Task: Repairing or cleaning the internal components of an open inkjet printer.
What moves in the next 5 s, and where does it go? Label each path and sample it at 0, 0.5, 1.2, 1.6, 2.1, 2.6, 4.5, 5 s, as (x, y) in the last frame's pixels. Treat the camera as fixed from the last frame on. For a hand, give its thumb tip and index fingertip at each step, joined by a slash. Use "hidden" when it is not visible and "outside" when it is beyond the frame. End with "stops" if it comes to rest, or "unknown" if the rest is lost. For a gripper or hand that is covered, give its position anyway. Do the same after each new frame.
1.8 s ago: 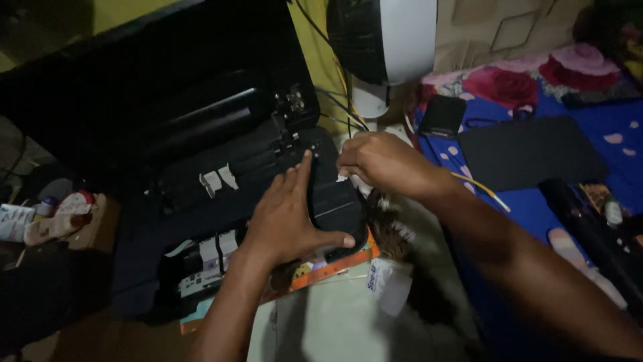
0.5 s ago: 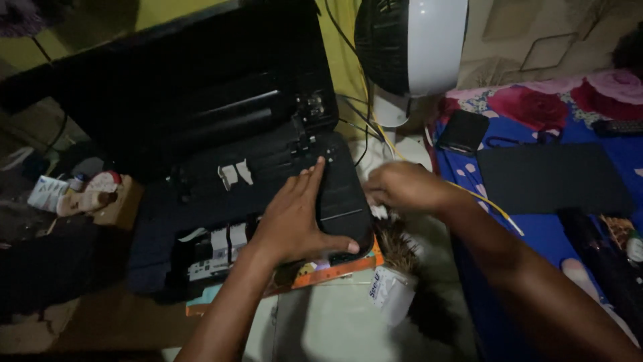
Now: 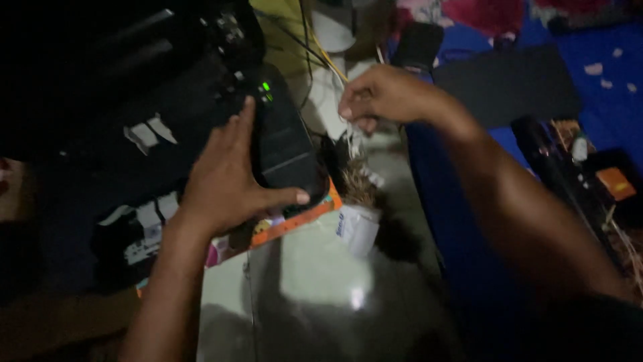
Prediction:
white plastic tissue packet: (357, 228) (357, 228) (372, 151) (389, 154) stops
white tissue sheet: hidden hidden hidden hidden hidden (352, 38) (345, 34) (372, 29)
right hand: (343, 110)/(343, 116) (342, 200)/(343, 191) (374, 143)/(376, 127) (402, 120)/(400, 121) (380, 131)/(389, 130) (377, 8)/outside (363, 12)/outside (373, 20)/outside

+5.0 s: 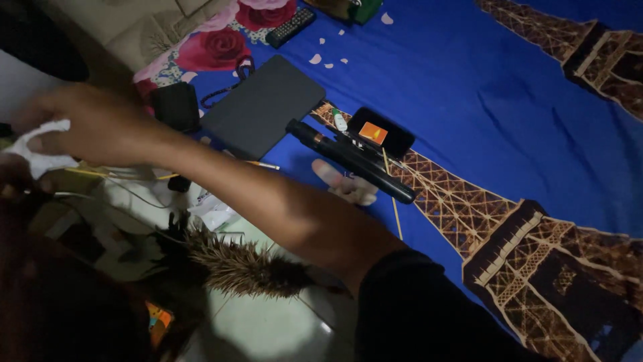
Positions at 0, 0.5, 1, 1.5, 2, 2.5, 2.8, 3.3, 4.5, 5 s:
white tissue sheet: (40, 151) outside outside outside outside outside outside (1, 249) hidden hidden
right hand: (28, 146)/(16, 123) outside outside outside outside outside outside (5, 255)/(12, 240) (20, 252)/(9, 242) (52, 218)/(59, 208)

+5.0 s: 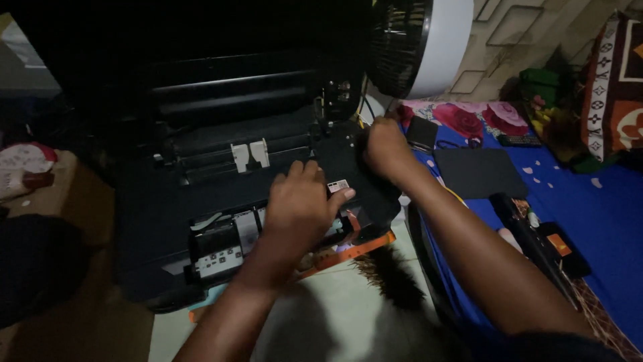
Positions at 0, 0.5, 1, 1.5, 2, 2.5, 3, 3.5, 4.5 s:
white tissue sheet: hidden (364, 137) (367, 139) (371, 141) (375, 143) (370, 138) (376, 149) (364, 128) (361, 123)
right hand: (372, 146)/(377, 144) (369, 136)/(373, 134) (371, 128)/(374, 127) (369, 132)/(367, 126) (374, 140)/(370, 133) (369, 139)/(374, 137) (374, 131)/(378, 134) (359, 121)/(365, 117) (355, 117)/(361, 117)

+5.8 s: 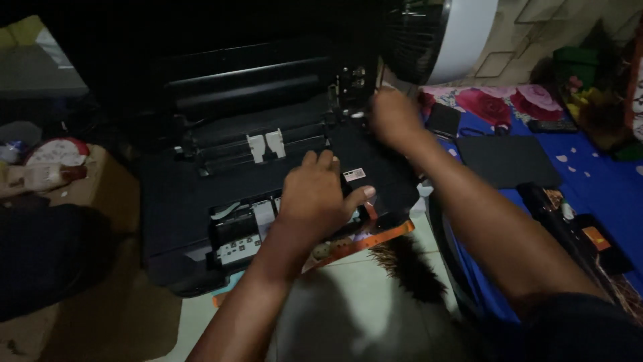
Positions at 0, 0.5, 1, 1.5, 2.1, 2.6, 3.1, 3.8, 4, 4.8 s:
white tissue sheet: (359, 115) (366, 117) (389, 142) (393, 141) (389, 134) (389, 128) (400, 144) hidden hidden (402, 148)
right hand: (373, 120)/(367, 114) (387, 112)/(375, 106) (410, 156)/(396, 145) (398, 142)/(388, 133) (392, 129)/(387, 127) (390, 129)/(386, 121) (389, 130)/(386, 127) (398, 126)/(397, 121) (399, 132)/(398, 126) (399, 133)/(393, 139)

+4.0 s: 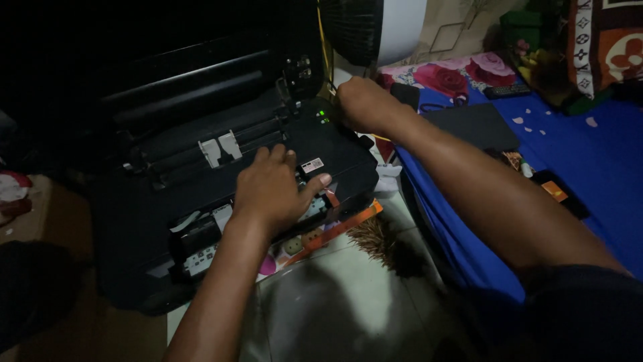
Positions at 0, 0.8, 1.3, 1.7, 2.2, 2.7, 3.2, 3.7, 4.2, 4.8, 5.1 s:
white tissue sheet: hidden (357, 131) (355, 131) (351, 129) (349, 130) (351, 129) (361, 144) (398, 116) (340, 131) (330, 128) (332, 125)
left hand: (328, 177)/(289, 163) (329, 180)/(289, 165) (329, 177)/(288, 160) (328, 181)/(288, 163) (329, 176)/(288, 163) (329, 178)/(290, 165) (330, 174)/(288, 165) (319, 165)/(291, 161) (318, 137)/(313, 119) (305, 133)/(308, 135) (303, 135)/(307, 133)
right hand: (351, 115)/(350, 110) (352, 117)/(347, 124) (355, 125)/(359, 116) (349, 118)/(355, 112) (360, 126)/(363, 120) (349, 111)/(360, 109) (364, 128)/(374, 121) (391, 114)/(385, 114) (331, 121)/(331, 122) (327, 138)/(315, 132) (331, 136)/(327, 138)

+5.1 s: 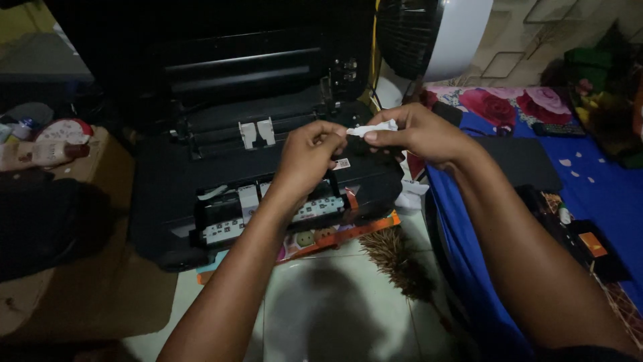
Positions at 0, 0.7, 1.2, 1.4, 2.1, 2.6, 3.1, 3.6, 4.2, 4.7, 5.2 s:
white tissue sheet: (372, 129) (371, 134) (372, 132) (378, 134) (375, 139) (354, 142) (381, 130) (384, 134) (387, 139) (392, 148) (394, 147)
left hand: (342, 133)/(346, 132) (352, 133)/(353, 135) (347, 134)/(349, 134) (357, 142)/(354, 133) (354, 144)/(348, 142) (347, 143)/(334, 131) (338, 156)/(323, 156) (341, 160)/(324, 159) (344, 161)/(324, 162) (344, 162)/(326, 161) (345, 162)/(325, 157)
right hand: (369, 138)/(365, 141) (354, 155)/(354, 106) (363, 138)/(361, 129) (362, 140)/(363, 131) (360, 149)/(361, 140) (357, 145)/(360, 138) (382, 135)/(385, 127) (399, 145)/(405, 142) (386, 142)/(391, 133) stops

